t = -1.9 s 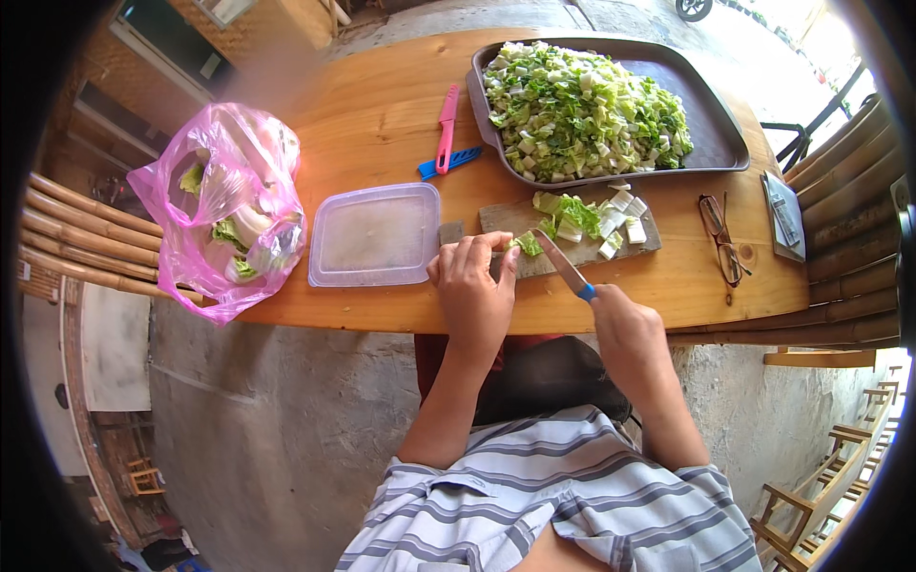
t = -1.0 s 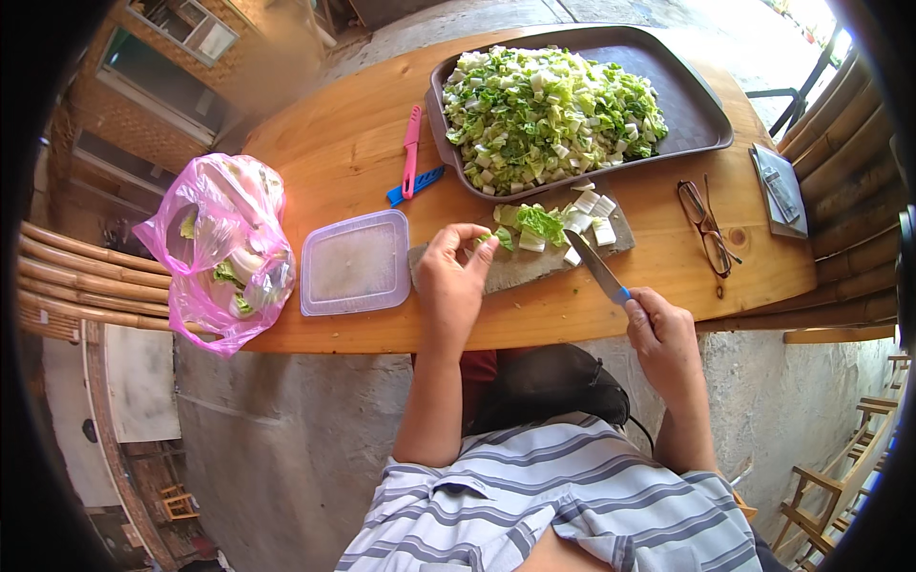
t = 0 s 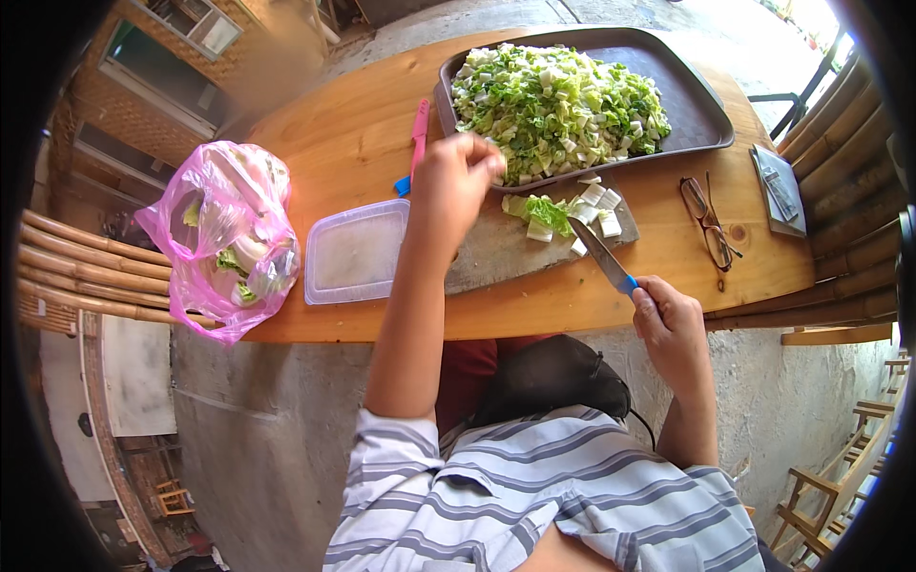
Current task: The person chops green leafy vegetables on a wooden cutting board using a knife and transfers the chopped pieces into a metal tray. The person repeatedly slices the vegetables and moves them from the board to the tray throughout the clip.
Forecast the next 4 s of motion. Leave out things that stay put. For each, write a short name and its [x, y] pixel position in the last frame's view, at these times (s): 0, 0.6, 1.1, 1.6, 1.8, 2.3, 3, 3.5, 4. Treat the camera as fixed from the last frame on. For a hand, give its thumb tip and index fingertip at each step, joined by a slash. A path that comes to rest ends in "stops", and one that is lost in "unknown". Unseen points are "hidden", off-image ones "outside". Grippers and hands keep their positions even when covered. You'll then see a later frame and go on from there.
blue-handled knife: [611, 266] [626, 267] [623, 268] [535, 271] [528, 269] [550, 266] [509, 271] [523, 279] [505, 276]
crinkled green cabbage leaf: [547, 213] [545, 216] [512, 224] [491, 258] [492, 255] [493, 259] [486, 261] stops
left hand: [500, 163]/[495, 160] [530, 194]/[525, 180] [495, 221]/[492, 221] [494, 272]/[480, 251] [496, 272]/[486, 251] [492, 273]/[488, 254] [488, 275]/[480, 262] [486, 275]/[472, 265] [482, 275]/[473, 271]
right hand: [634, 293]/[631, 293] [648, 291]/[638, 293] [644, 294]/[634, 294] [557, 296]/[559, 283] [553, 298]/[551, 277] [578, 296]/[573, 272] [540, 302]/[534, 277] [550, 307]/[547, 288] [539, 309]/[533, 287]

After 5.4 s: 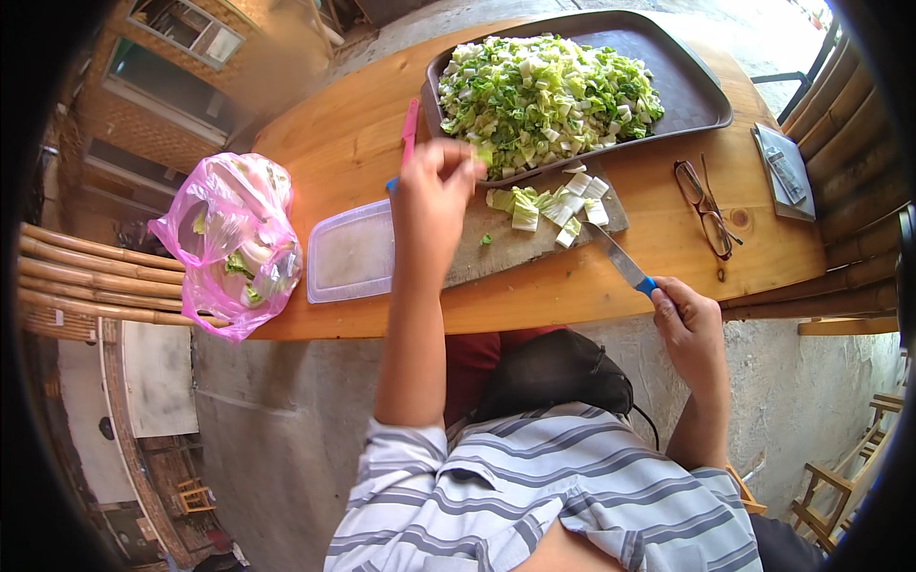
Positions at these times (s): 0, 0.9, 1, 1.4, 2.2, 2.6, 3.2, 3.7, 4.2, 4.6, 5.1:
blue-handled knife: [633, 272] [626, 270] [630, 274] [654, 279] [621, 282] [570, 270] [596, 260] [517, 289] [574, 245] [568, 249] [497, 268]
pale cabbage piece with white stem: [525, 209] [525, 209] [525, 209] [525, 209] [501, 239] [493, 239] [490, 220] [453, 248] [446, 247] [456, 251] [453, 259]
left hand: [481, 166]/[473, 161] [486, 245]/[471, 237] [487, 239]/[475, 233] [551, 90]/[540, 84] [493, 252]/[479, 252] [488, 240]/[464, 230] [492, 234]/[493, 215] [463, 252]/[455, 232] [461, 250]/[460, 243] [479, 255]/[451, 214] [474, 268]/[455, 248]
right hand: [653, 295]/[647, 286] [650, 294]/[642, 285] [652, 298]/[644, 290] [677, 306]/[669, 297] [643, 305]/[638, 298] [596, 292]/[597, 283] [618, 283]/[614, 277] [548, 306]/[552, 302] [597, 265]/[601, 264] [592, 271]/[593, 262] [523, 298]/[516, 269]

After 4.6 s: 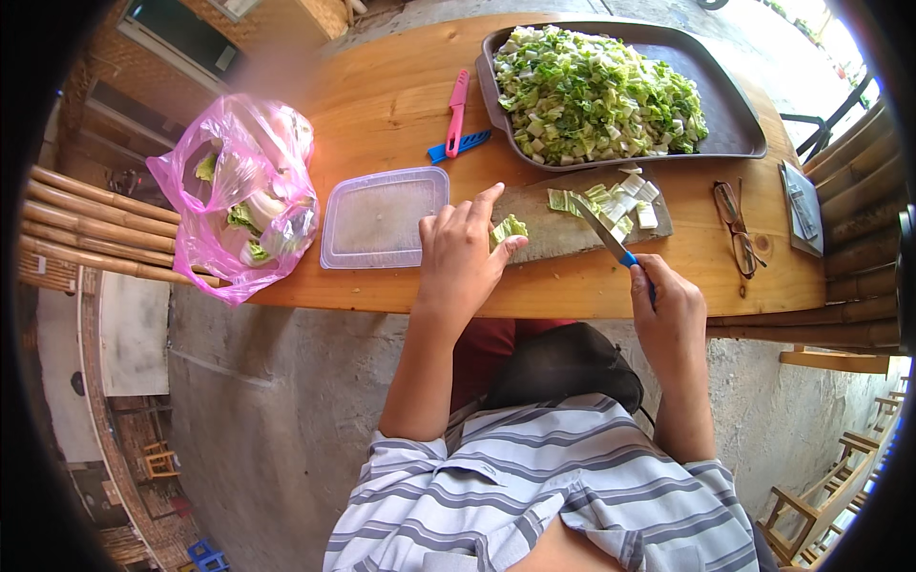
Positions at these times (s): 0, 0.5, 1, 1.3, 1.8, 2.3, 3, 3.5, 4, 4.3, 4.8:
blue-handled knife: [615, 246] [543, 254] [551, 252] [586, 249] [545, 254] [527, 248] [555, 260] [543, 250] [557, 267] [550, 272] [579, 263]
pale cabbage piece with white stem: [508, 230] [504, 239] [498, 246] [513, 230] [504, 235] [503, 238] [523, 240] [515, 243] [517, 245] [520, 247] [524, 239]
left hand: [524, 238]/[500, 192] [515, 250]/[499, 227] [513, 252]/[500, 227] [526, 240]/[512, 216] [510, 250]/[497, 228] [510, 249]/[500, 232] [534, 253]/[515, 236] [523, 253]/[510, 235] [514, 256]/[504, 246] [513, 255]/[507, 249] [519, 240]/[509, 238]
right hand: [638, 271]/[637, 262] [566, 288]/[562, 258] [585, 291]/[573, 253] [609, 277]/[603, 250] [569, 288]/[563, 258] [555, 292]/[546, 247] [580, 293]/[573, 258] [578, 288]/[562, 248] [584, 298]/[575, 265] [573, 307]/[566, 270] [608, 292]/[601, 270]

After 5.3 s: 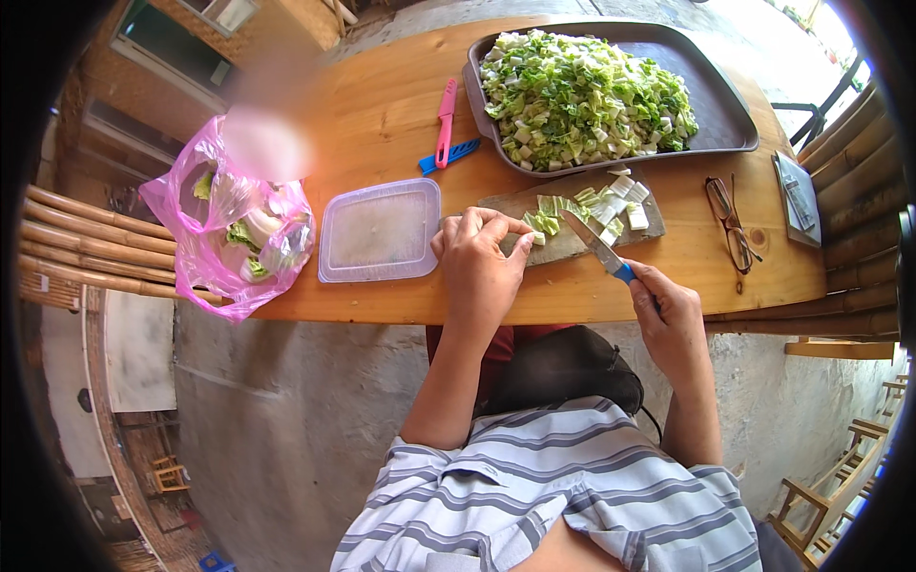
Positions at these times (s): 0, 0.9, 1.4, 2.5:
blue-handled knife: [608, 257] [567, 258] [547, 258] [626, 250]
pale cabbage piece with white stem: [537, 237] [510, 234] [511, 238] hidden
left hand: [527, 236]/[521, 231] [502, 243]/[498, 237] [509, 252]/[499, 243] [523, 214]/[521, 209]
right hand: [632, 285]/[626, 262] [595, 285]/[590, 261] [577, 286]/[566, 257] [652, 276]/[646, 257]

